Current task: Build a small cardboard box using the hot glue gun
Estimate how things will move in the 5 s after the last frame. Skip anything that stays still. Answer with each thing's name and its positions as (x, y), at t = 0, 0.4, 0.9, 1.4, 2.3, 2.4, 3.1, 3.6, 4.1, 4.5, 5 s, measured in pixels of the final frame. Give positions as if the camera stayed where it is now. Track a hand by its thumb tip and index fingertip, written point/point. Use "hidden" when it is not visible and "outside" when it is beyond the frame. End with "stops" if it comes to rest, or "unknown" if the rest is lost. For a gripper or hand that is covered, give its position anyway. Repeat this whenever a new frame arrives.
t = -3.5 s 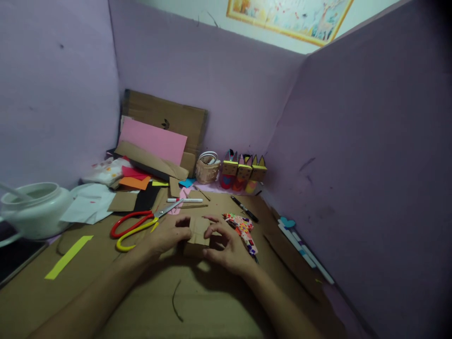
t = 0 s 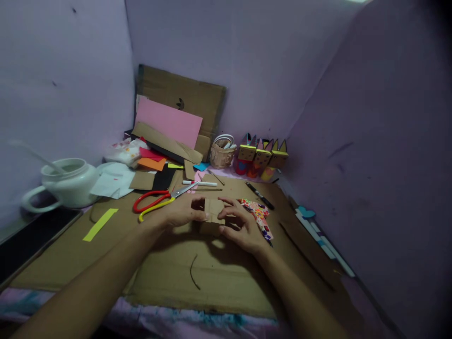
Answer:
small brown cardboard box: (213, 215) (214, 213) (219, 213) (218, 216) (209, 210) (208, 208) (205, 208) (206, 208) (206, 207) (212, 206) (210, 201)
floral-patterned hot glue gun: (259, 213) (259, 213) (259, 213) (259, 213) (270, 191) (270, 192) (246, 213) (249, 211) (251, 208) (244, 201) (243, 205)
left hand: (209, 220)/(219, 207) (214, 216)/(219, 206) (216, 227)/(216, 184) (219, 225)/(221, 199) (211, 210)/(206, 190) (211, 210)/(205, 190) (208, 208)/(205, 187) (208, 208)/(205, 188) (209, 205)/(203, 187) (211, 212)/(206, 190) (212, 213)/(202, 183)
right hand: (219, 229)/(219, 222) (220, 226)/(222, 219) (229, 220)/(231, 212) (226, 225)/(229, 215) (257, 211)/(254, 205) (258, 212)/(251, 207) (241, 226)/(251, 235) (244, 223)/(252, 232) (246, 220)/(252, 229) (244, 205)/(242, 220) (240, 208)/(244, 225)

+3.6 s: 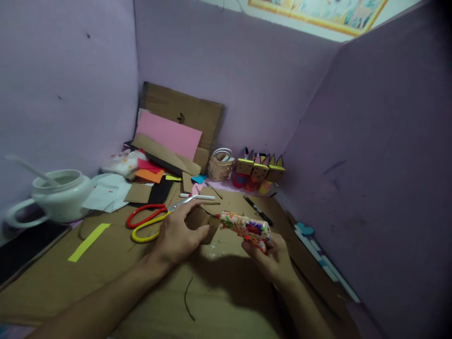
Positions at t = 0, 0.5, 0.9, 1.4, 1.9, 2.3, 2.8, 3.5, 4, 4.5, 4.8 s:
small brown cardboard box: (204, 224) (204, 223) (210, 222) (208, 217) (209, 219) (214, 236) (217, 241) (215, 242) (221, 231) (222, 233) (223, 224)
floral-patterned hot glue gun: (249, 229) (251, 226) (244, 218) (242, 221) (240, 225) (250, 226) stops
left hand: (207, 225)/(204, 203) (207, 222)/(201, 202) (210, 229)/(204, 204) (210, 230)/(200, 198) (211, 232)/(203, 200) (219, 240)/(208, 209) (219, 233)/(209, 209) (219, 231)/(215, 217) (203, 212)/(210, 215) (194, 208)/(183, 224) (200, 206)/(188, 221)
right hand: (243, 242)/(252, 252) (246, 238)/(252, 248) (243, 221)/(241, 237) (238, 224)/(242, 242) (239, 229)/(244, 224) (210, 260)/(221, 219) (218, 261)/(225, 228) (215, 267)/(229, 222) (228, 245)/(235, 212) (236, 237)/(228, 218) (241, 223)/(223, 226)

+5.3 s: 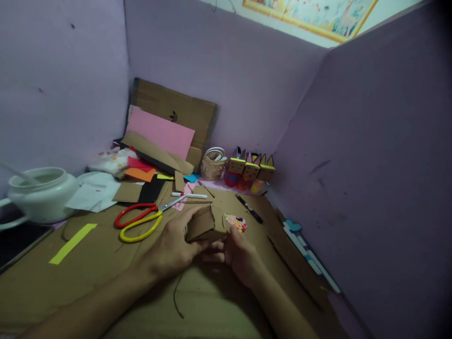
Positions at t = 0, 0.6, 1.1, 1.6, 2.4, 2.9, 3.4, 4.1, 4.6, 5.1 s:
small brown cardboard box: (207, 225) (210, 231) (163, 186) (180, 201) (205, 228) (205, 227) (193, 231) (183, 215) stops
floral-patterned hot glue gun: (237, 223) (237, 223) (237, 223) (237, 223) (237, 223) (237, 223) (237, 223) (239, 209) (227, 224) (205, 239)
left hand: (211, 239)/(210, 208) (190, 242)/(211, 213) (156, 188)/(165, 185) (177, 200)/(188, 200) (194, 215)/(208, 215) (204, 224)/(204, 207) (196, 219)/(199, 210) (187, 207)/(186, 206) (191, 213)/(185, 208) (195, 217)/(188, 203)
right hand: (230, 224)/(214, 221) (222, 229)/(226, 240) (306, 215)/(300, 224) (243, 283)/(235, 291) (225, 232)/(216, 208) (202, 229)/(208, 205) (210, 224)/(215, 207) (232, 229)/(234, 227) (219, 243)/(218, 242) (220, 251)/(209, 223)

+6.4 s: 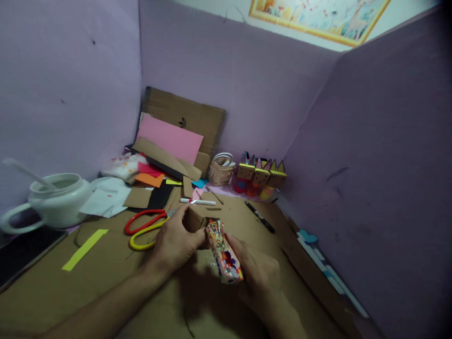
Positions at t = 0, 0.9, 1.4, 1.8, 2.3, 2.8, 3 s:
right hand: (235, 263)/(225, 235) (235, 259)/(234, 228) (237, 257)/(234, 228) (243, 259)/(234, 228) (237, 270)/(229, 232) stops

